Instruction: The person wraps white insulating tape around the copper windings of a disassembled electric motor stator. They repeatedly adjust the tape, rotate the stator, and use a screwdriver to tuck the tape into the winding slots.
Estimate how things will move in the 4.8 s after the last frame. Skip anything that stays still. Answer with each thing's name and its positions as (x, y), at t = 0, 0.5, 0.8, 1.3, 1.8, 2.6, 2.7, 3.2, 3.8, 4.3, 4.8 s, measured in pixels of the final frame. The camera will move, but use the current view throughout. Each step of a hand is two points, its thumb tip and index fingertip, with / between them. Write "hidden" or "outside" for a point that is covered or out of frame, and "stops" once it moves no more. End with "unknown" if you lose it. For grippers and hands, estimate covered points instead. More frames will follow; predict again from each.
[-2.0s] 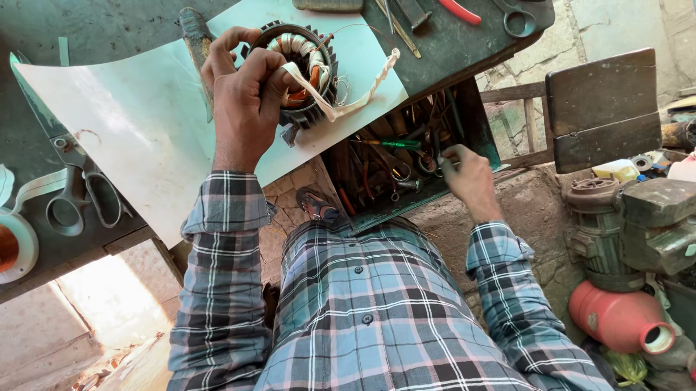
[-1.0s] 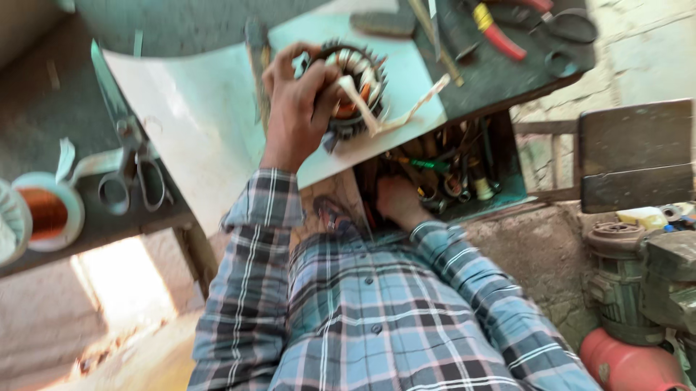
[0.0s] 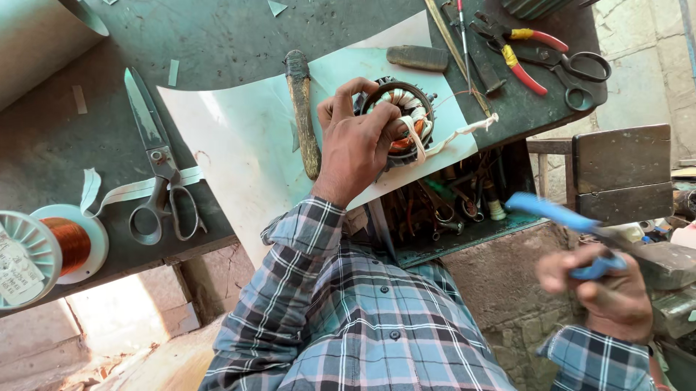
small finned motor stator with taped copper windings: (398, 119) (400, 117) (399, 117) (393, 112) (390, 115) (403, 127) (416, 126) (408, 126) (402, 121) (399, 120) (391, 120)
white insulating tape strip: (424, 152) (422, 141) (418, 140) (428, 110) (429, 111) (428, 135) (439, 135) (458, 134) (442, 128) (433, 123) (423, 128)
blue-handled pliers: (576, 234) (562, 173) (512, 187) (472, 165) (450, 163) (553, 122) (536, 103) (478, 74) stops
left hand: (404, 123)/(398, 119) (406, 123)/(400, 116) (405, 129)/(399, 121) (402, 130)/(395, 118) (401, 128)/(394, 116) (406, 132)/(401, 128) (415, 136)/(410, 132) (402, 151)/(403, 130) (398, 140)/(403, 125) (390, 137)/(400, 120) (386, 136)/(394, 123)
right hand: (584, 278)/(562, 270) (566, 182)/(539, 202) (520, 203)/(522, 163) (509, 174)/(498, 141) (511, 157)/(502, 132) (567, 148)/(579, 129) (540, 123)/(555, 105) (438, 201)/(429, 169) (406, 155)/(390, 158) (404, 147)/(388, 148) (422, 180)/(422, 174)

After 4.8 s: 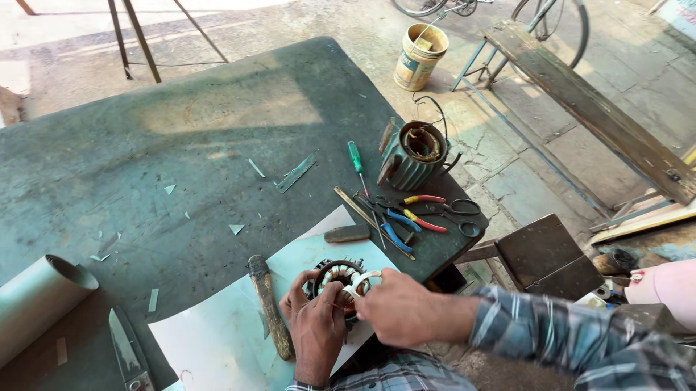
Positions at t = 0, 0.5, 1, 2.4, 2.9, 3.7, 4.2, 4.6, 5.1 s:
white insulating tape strip: (363, 282) (368, 304) (427, 293) (352, 279) (346, 282) (353, 287) stops
left hand: (338, 297)/(341, 286) (342, 294)/(342, 286) (347, 290)/(341, 286) (355, 309)/(346, 303) (359, 299)/(349, 289) (356, 307)/(350, 296) (356, 308)/(351, 302) (358, 310)/(351, 303) (362, 313)/(354, 312)
right hand: (377, 323)/(376, 318) (414, 335)/(429, 331) (484, 270)/(471, 247) (355, 300)/(351, 289) (349, 291)/(350, 280) (358, 299)/(356, 290) (357, 286)/(351, 282) (352, 293)/(341, 286) (353, 290)/(342, 275)

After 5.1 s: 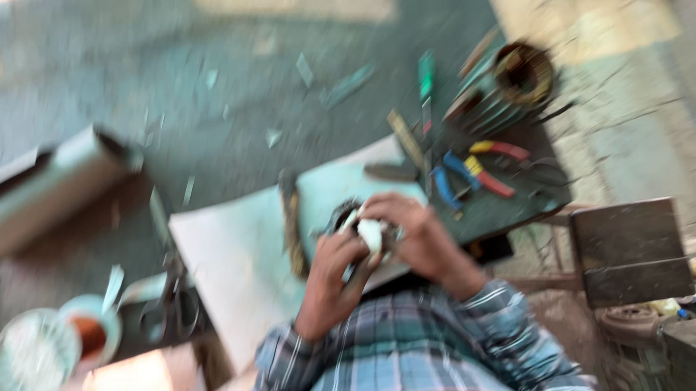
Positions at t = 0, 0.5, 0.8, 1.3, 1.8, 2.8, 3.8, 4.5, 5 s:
white insulating tape strip: (371, 234) (371, 242) (371, 239) (366, 220) (371, 227) (364, 224) (403, 274) (498, 262) (497, 291)
left hand: (377, 261)/(369, 258) (378, 265)/(370, 258) (380, 263)/(370, 258) (375, 236)/(364, 235) (382, 243)/(368, 239) (366, 258)/(357, 240) (363, 240)/(358, 234) (365, 264)/(357, 259) (390, 272)/(383, 252)
right hand: (375, 233)/(367, 216) (380, 240)/(365, 232) (375, 226)/(378, 222) (372, 255)/(373, 237) (378, 258)/(374, 244) (364, 237)/(367, 227) (434, 309)/(430, 303) (580, 299)/(567, 285) (587, 312)/(566, 302)

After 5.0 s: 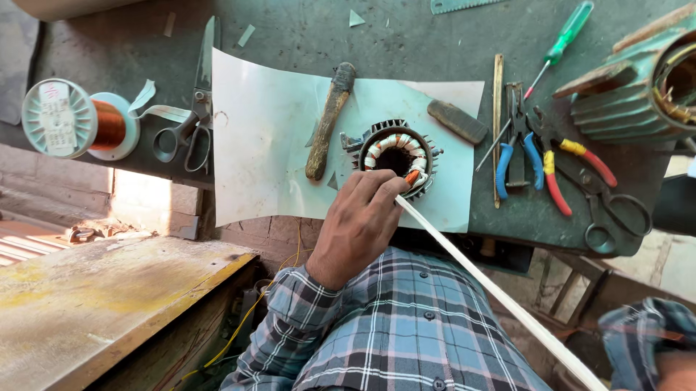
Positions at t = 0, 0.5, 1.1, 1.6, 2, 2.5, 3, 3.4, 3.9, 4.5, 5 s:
small finned motor stator with taped copper windings: (394, 159) (378, 158) (378, 158) (378, 158) (371, 160) (369, 168) (369, 166) (366, 164) (357, 144) (389, 116) (371, 135)
white insulating tape strip: (495, 291) (452, 298) (376, 214) (383, 216) (388, 191) (391, 191) (390, 192) (385, 198) (370, 179) (382, 157) (393, 178)
left hand: (400, 208)/(405, 182) (391, 216)/(391, 213) (369, 253)/(371, 242) (355, 256)/(366, 248) (359, 198)/(361, 166) (377, 201)/(379, 191) (359, 187)/(365, 179) (354, 188)/(330, 108) (323, 163)/(341, 78) (334, 109)/(357, 83) (341, 147)/(385, 69)
right hand: (569, 364)/(556, 343) outside/(505, 377) (421, 198)/(416, 182) (392, 198)/(382, 185) (380, 187)/(382, 183) (384, 190)/(383, 182) (381, 189)/(379, 182) (375, 192)/(372, 185) (365, 173)/(362, 171) (383, 149)/(375, 162) (379, 170)/(377, 175)

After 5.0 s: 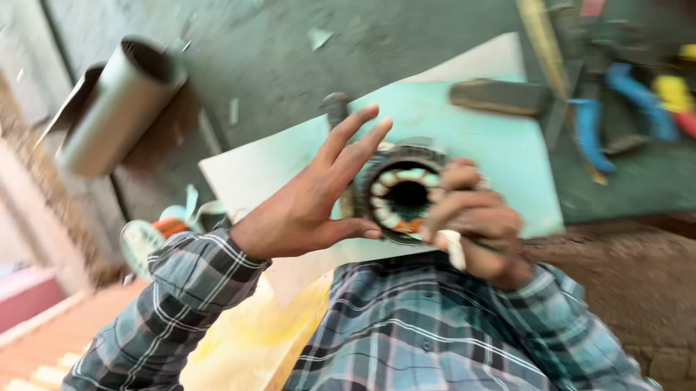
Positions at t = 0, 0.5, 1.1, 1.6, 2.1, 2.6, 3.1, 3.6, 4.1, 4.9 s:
small finned motor stator with taped copper windings: (405, 195) (399, 226) (406, 221) (403, 227) (400, 220) (403, 218) (408, 219) (403, 222) stops
white insulating tape strip: (454, 249) (446, 292) (461, 286) (460, 270) (464, 267) (473, 276) (472, 278) (468, 278) stops
left hand: (372, 247)/(375, 134) (384, 276)/(380, 168) (393, 280)/(399, 177) (380, 263)/(342, 165) (387, 270)/(351, 175) (397, 272)/(358, 193) (388, 269)/(362, 204) (402, 270)/(353, 200) (398, 269)/(355, 216) (399, 266)/(360, 211)
right hand: (430, 251)/(433, 249) (431, 290)/(437, 289) (444, 288)/(447, 284) (444, 269)/(446, 271) (448, 271)/(448, 269) (460, 278)/(459, 278) (461, 277)/(458, 281) (458, 280)/(453, 282) (453, 279)/(449, 281) (449, 278)/(445, 284)

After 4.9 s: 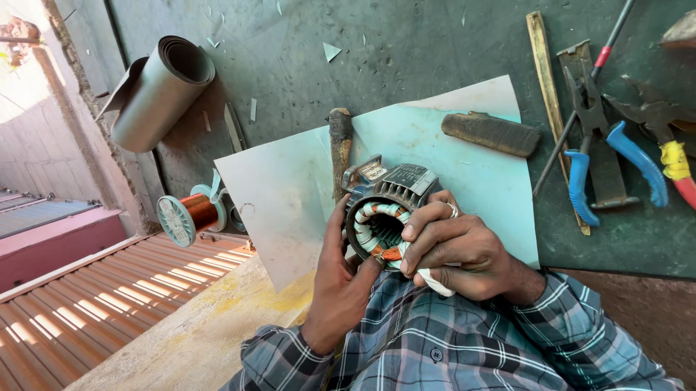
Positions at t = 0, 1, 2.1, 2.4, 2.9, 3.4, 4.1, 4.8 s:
small finned motor stator with taped copper windings: (389, 215) (393, 214) (402, 212) (417, 228) (417, 254) (412, 268) (385, 309) (392, 286)
white insulating tape strip: (435, 282) (438, 275) (441, 272) (473, 274) (431, 323) (422, 346) (431, 375) outside
left hand: (378, 255)/(352, 192) (368, 262)/(347, 185) (382, 261)/(405, 175) (380, 264)/(382, 205) (406, 301)/(399, 273) (406, 315)/(399, 297) (375, 327)/(383, 328) (393, 329)/(392, 317)
right hand: (421, 278)/(417, 283) (424, 275)/(420, 276) (423, 269)/(425, 268) (447, 270)/(451, 271) (435, 341)/(432, 346) (431, 359)/(423, 364) (452, 360)/(430, 372) outside

